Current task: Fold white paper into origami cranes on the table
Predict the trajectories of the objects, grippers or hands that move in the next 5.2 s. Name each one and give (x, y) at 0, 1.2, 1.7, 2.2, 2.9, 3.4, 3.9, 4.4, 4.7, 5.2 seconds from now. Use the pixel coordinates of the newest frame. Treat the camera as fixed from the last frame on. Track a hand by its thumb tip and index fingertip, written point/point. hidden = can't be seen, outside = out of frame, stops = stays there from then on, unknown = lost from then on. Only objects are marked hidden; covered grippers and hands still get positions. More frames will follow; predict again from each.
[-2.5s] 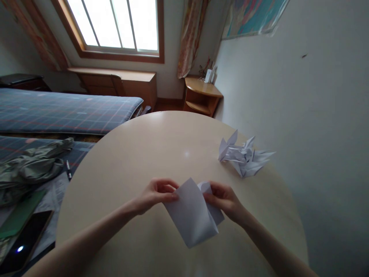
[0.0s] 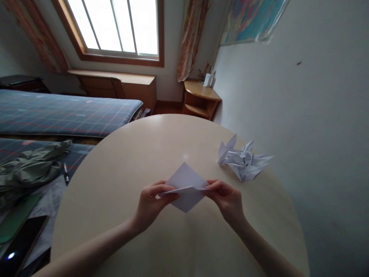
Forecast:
white paper being folded: (186, 188) (186, 191) (188, 208) (186, 207) (181, 196) (180, 218) (184, 209) (186, 202) (186, 203) (186, 200)
left hand: (179, 194)/(178, 195) (170, 186)/(170, 188) (182, 192)/(176, 196) (183, 195)/(181, 195) (181, 193)/(176, 185) (179, 187)/(172, 202) (175, 184)/(174, 194) (181, 203)/(182, 184) (180, 224)/(189, 186) (180, 215)/(187, 184)
right hand: (203, 191)/(206, 191) (201, 192)/(203, 191) (194, 207)/(188, 203) (187, 213)/(188, 217) (189, 209)/(190, 213) (189, 202)/(191, 203) (192, 192)/(194, 202) (197, 189)/(193, 184) (197, 190)/(191, 181) (192, 223)/(186, 183)

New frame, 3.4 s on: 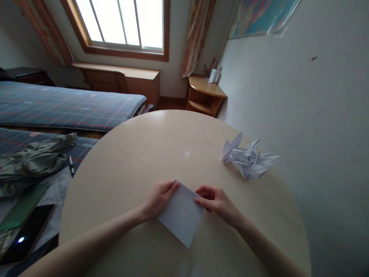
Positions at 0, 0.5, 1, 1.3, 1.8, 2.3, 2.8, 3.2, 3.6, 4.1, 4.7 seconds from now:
white paper being folded: (182, 213) (186, 205) (188, 197) (188, 199) (188, 196) (185, 198) (190, 198) (188, 196) (186, 188) (188, 189) (190, 188)
left hand: (182, 183)/(175, 197) (178, 180)/(177, 189) (183, 198)/(185, 180) (182, 219)/(192, 182) (182, 210)/(190, 180) (174, 185)/(177, 175) (184, 192)/(186, 186) (186, 203)/(185, 184) (182, 197)/(181, 183) (183, 197)/(187, 181) (183, 203)/(184, 204)
right hand: (192, 198)/(194, 199) (195, 188)/(196, 198) (199, 185)/(196, 180) (200, 187)/(193, 178) (194, 218)/(189, 179) (199, 191)/(190, 180) (205, 189)/(204, 171) (205, 195)/(200, 192) (198, 210)/(191, 211) (207, 194)/(199, 198) (203, 195)/(199, 201)

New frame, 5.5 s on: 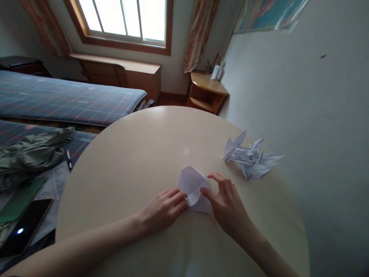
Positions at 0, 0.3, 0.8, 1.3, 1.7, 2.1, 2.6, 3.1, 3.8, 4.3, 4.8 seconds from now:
white paper being folded: (194, 189) (192, 188) (190, 186) (188, 182) (187, 182) (188, 183) (188, 183) (188, 184) (188, 181) stops
left hand: (187, 205)/(187, 206) (187, 209)/(187, 208) (187, 207)/(188, 205) (184, 207)/(194, 201) (184, 211)/(192, 204) (187, 210)/(185, 204) (185, 204)/(185, 206) (185, 205)/(186, 203) (182, 206)/(191, 201) (183, 210)/(195, 198) (184, 211)/(194, 198)
right hand: (210, 192)/(201, 192) (207, 198)/(202, 201) (199, 189)/(196, 190) (198, 186)/(192, 184) (199, 184)/(192, 181) (199, 184)/(192, 181) (197, 183)/(191, 181) (197, 184)/(191, 181) (198, 185)/(190, 182) (196, 186)/(201, 162) (193, 182)/(191, 167)

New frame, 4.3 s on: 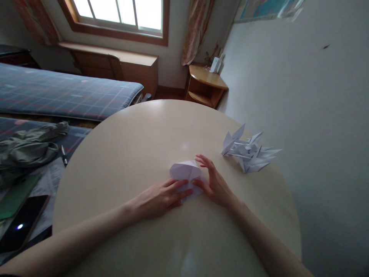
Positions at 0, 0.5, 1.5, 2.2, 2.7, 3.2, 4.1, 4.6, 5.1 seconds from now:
left hand: (181, 203)/(193, 191) (182, 204)/(191, 191) (182, 203)/(191, 191) (182, 205)/(191, 193) (175, 202)/(189, 194) (170, 201)/(191, 196) (165, 202)/(183, 202) (181, 201)/(187, 188) (177, 196)/(184, 187)
right hand: (193, 179)/(199, 156) (191, 176)/(189, 161) stops

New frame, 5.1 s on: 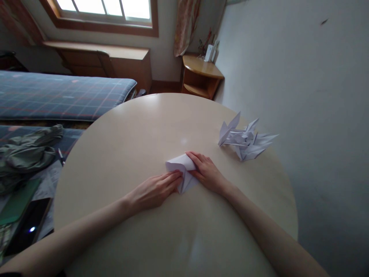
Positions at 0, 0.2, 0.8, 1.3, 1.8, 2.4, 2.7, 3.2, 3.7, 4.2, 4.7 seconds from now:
left hand: (175, 189)/(182, 180) (172, 187)/(183, 182) (190, 182)/(183, 183) (187, 176)/(183, 177) (186, 174)/(183, 175) (187, 177)/(183, 173) (186, 183)/(183, 178) (185, 186)/(182, 179) (183, 187)/(184, 180) (180, 184)/(185, 178) (189, 185)/(187, 184)

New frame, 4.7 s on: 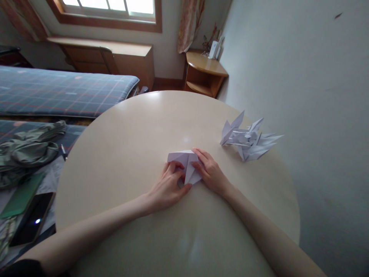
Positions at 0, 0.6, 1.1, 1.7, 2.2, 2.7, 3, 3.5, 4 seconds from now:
white paper being folded: (186, 165) (191, 160) (196, 162) (199, 162) (196, 162) (199, 163) stops
left hand: (190, 184)/(187, 183) (181, 176)/(181, 177) (184, 178)/(185, 178) (186, 182)/(186, 180) (186, 182)/(188, 181) (186, 182)/(187, 181) (186, 180)/(188, 183) stops
right hand: (193, 162)/(190, 149) (196, 191)/(183, 190) (195, 183)/(181, 170) (196, 174)/(192, 175) (199, 177)/(191, 179) (198, 174)/(192, 179) (198, 173)/(192, 178) (199, 174)/(193, 178) (201, 174)/(193, 180)

